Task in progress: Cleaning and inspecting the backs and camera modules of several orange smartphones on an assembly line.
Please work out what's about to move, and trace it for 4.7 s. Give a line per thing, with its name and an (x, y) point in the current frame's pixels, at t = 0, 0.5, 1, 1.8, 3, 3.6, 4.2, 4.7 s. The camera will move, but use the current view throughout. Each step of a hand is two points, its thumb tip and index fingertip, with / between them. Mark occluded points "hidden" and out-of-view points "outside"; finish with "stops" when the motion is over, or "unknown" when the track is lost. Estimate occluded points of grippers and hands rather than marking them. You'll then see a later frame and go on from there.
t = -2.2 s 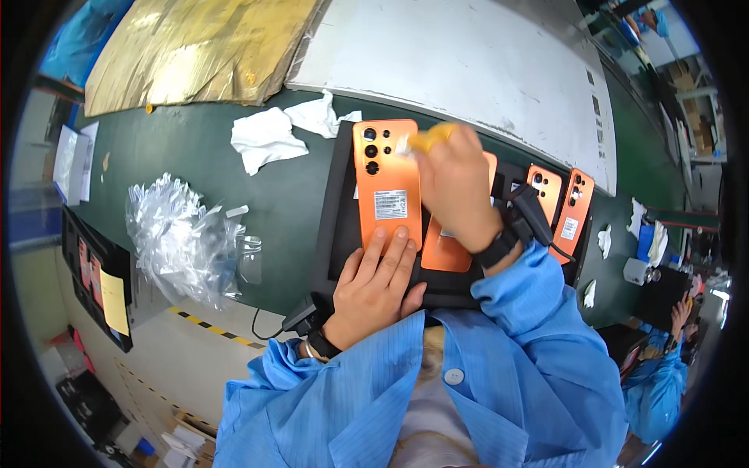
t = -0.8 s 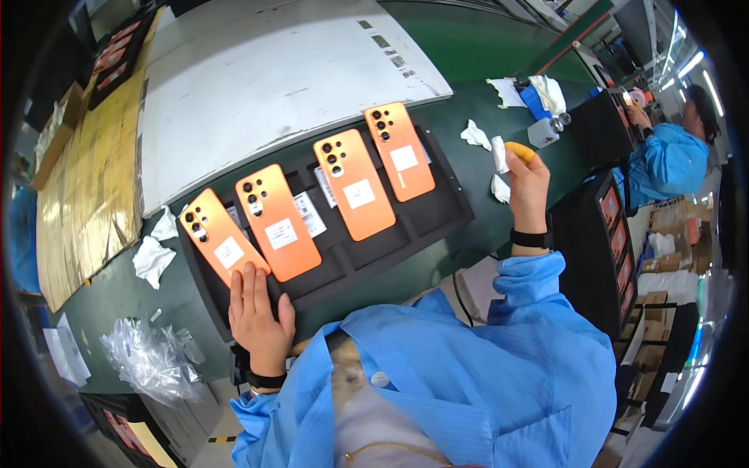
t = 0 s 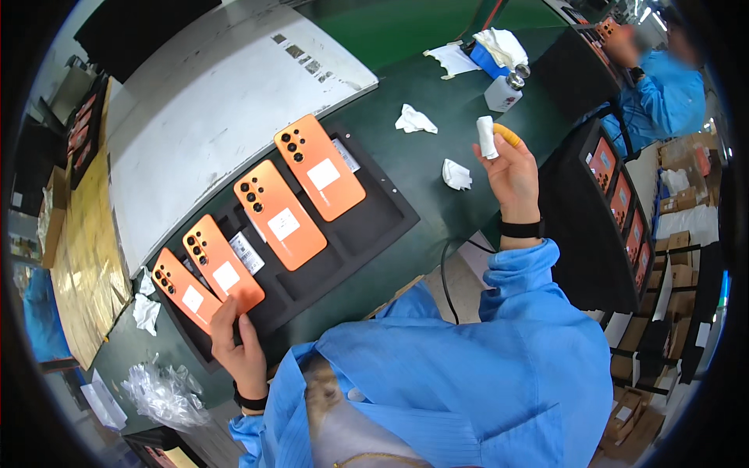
white cleaning wipe: (487, 137) (310, 284) (325, 285) (326, 300) (515, 83) (507, 80) (510, 74) (511, 74)
left hand: (242, 322)/(234, 305) (313, 286)/(313, 266) (304, 291)/(300, 257) (314, 304)/(295, 262) (336, 296)/(330, 277) (339, 302)/(335, 284) (342, 303)/(336, 285) (351, 311)/(341, 292)
right hand: (496, 139)/(492, 127) (327, 296)/(313, 283) (324, 296)/(314, 261) (325, 294)/(318, 288) (522, 97)/(524, 91) (511, 101)/(510, 88) (513, 98)/(512, 85) (522, 84)/(519, 73)

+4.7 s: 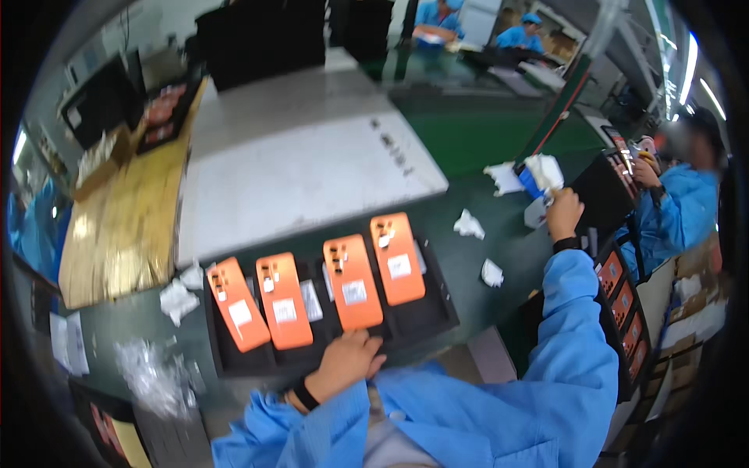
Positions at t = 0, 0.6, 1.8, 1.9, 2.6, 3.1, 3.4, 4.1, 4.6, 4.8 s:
white cleaning wipe: (549, 197) (407, 247) (378, 223) (386, 227) (378, 219) (393, 235) (361, 262) (352, 266) (345, 269) (340, 243)
left hand: (382, 364)/(378, 346) (362, 374)/(356, 335) (406, 357)/(406, 313) (407, 357)/(407, 313) (406, 355)/(405, 313) (407, 354)/(407, 311) (396, 358)/(396, 313) (381, 362)/(373, 318) stops
right hand: (555, 206)/(555, 196) (426, 255)/(408, 245) (396, 231)/(381, 221) (402, 240)/(388, 230) (396, 236)/(382, 223) (410, 246)/(396, 234) (380, 270)/(364, 262) (368, 272)/(350, 264) (361, 273)/(345, 264) (360, 254)/(344, 246)

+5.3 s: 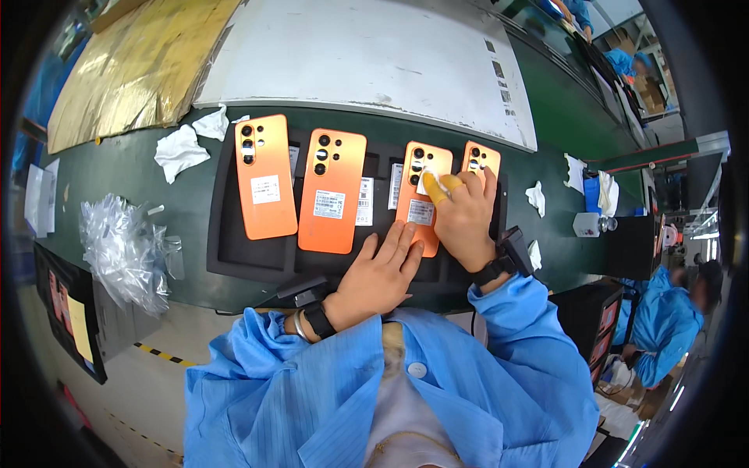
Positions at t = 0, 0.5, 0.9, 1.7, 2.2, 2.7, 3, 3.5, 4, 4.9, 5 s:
white cleaning wipe: (426, 183) (419, 166) (331, 171) (335, 136) hidden hidden hidden (363, 198) (250, 171) (509, 305) (500, 303)
left hand: (403, 296)/(418, 247) (403, 299)/(412, 252) (369, 296)/(370, 246) (367, 294)/(364, 248) (352, 295)/(354, 246) (337, 281)/(335, 234) (339, 281)/(334, 234) (346, 294)/(344, 252) (310, 281)/(291, 239) (361, 362)/(381, 352) (368, 360)/(388, 350)
right hand: (439, 191)/(431, 173) (437, 187)/(420, 168) (350, 188)/(332, 170) (353, 156)/(338, 141) (340, 190)/(337, 176) (328, 165)/(327, 165) (327, 175)/(324, 172) (380, 222)/(365, 199) (284, 176)/(260, 172) (510, 320)/(515, 307) (504, 323)/(508, 310)

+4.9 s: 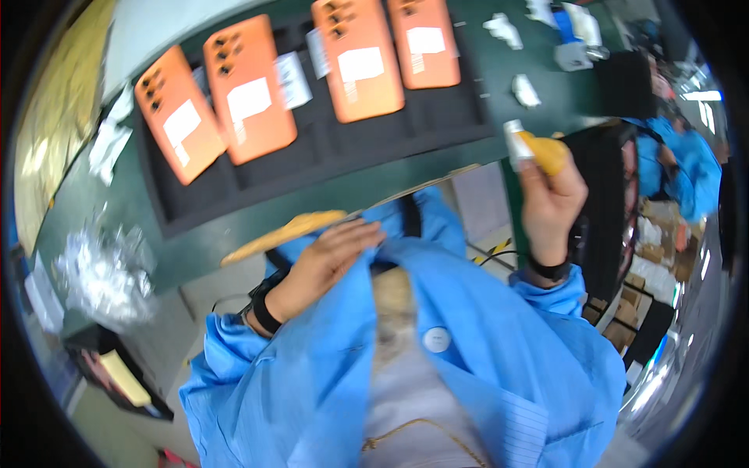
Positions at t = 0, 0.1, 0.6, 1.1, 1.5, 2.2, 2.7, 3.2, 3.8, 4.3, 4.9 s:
white cleaning wipe: (515, 143) (503, 141) (497, 134) (473, 119) (459, 115) (439, 94) (188, 74) (187, 115) (154, 88) (161, 78) (168, 65)
left hand: (365, 268)/(386, 248) (377, 265)/(395, 244) (387, 243)/(398, 229) (371, 232)/(391, 213) (389, 253)/(410, 236) (541, 438)/(566, 435) (248, 165)/(223, 133) (268, 167)/(233, 126) (267, 172)/(233, 131) stops
right hand: (523, 161)/(523, 142) (517, 166)/(516, 147) (509, 157)/(508, 136) (481, 141)/(477, 119) (472, 140)/(465, 119) (451, 111)/(439, 91) (217, 71)/(192, 70) (206, 109)/(191, 108) (180, 81)/(166, 85) (196, 81)/(180, 80) (195, 72)/(178, 67)

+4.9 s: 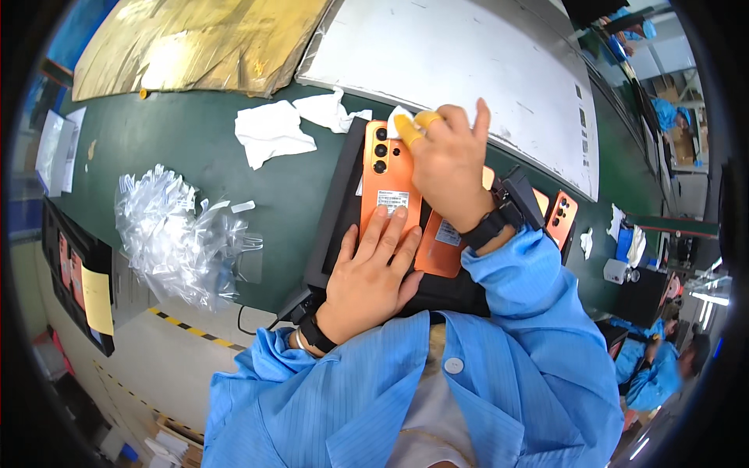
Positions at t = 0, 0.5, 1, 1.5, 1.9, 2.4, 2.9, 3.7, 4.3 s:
white cleaning wipe: (398, 122) (474, 200) (441, 191) (474, 157) (521, 168) (526, 220) (531, 201) (544, 210) (569, 220)
left hand: (417, 277)/(418, 235) (429, 284)/(438, 246) (434, 293)/(442, 261) (429, 289)/(438, 260) (425, 286)/(436, 259) (456, 318)/(480, 287) (451, 314)/(472, 285) (450, 303)/(467, 288) (451, 312)/(467, 286)
right hand: (418, 154)/(405, 133) (489, 208)/(473, 195) (461, 201)/(447, 186) (473, 185)/(468, 167) (519, 183)/(511, 168) (523, 226)/(513, 215) (521, 206)/(514, 197) (531, 218)/(525, 207) (559, 226)/(554, 219)

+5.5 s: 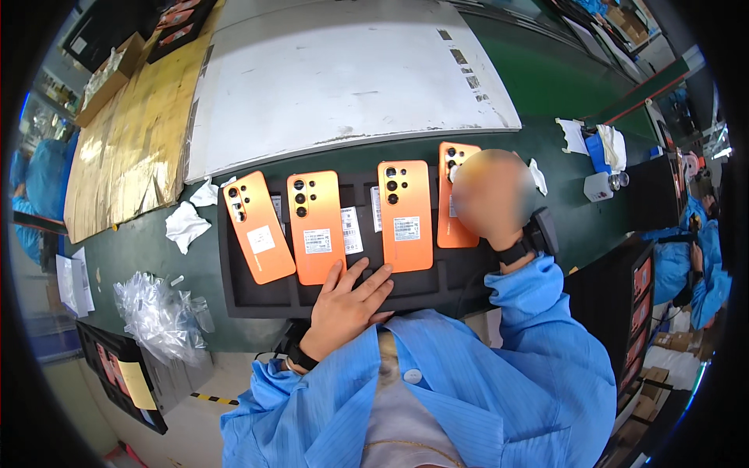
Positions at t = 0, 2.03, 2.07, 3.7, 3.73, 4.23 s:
white cleaning wipe: (454, 173) (570, 221) stops
orange smartphone: (405, 216) (405, 216) (405, 216) (413, 188) (409, 189) (410, 200)
orange smartphone: (459, 195) (459, 195) (459, 195) (427, 189) (426, 189) (422, 203)
right hand: (475, 183)/(470, 178) (510, 236)/(517, 215) (506, 236)/(514, 214) (429, 236)/(435, 185) (426, 239)/(434, 186) (425, 257)/(425, 199)

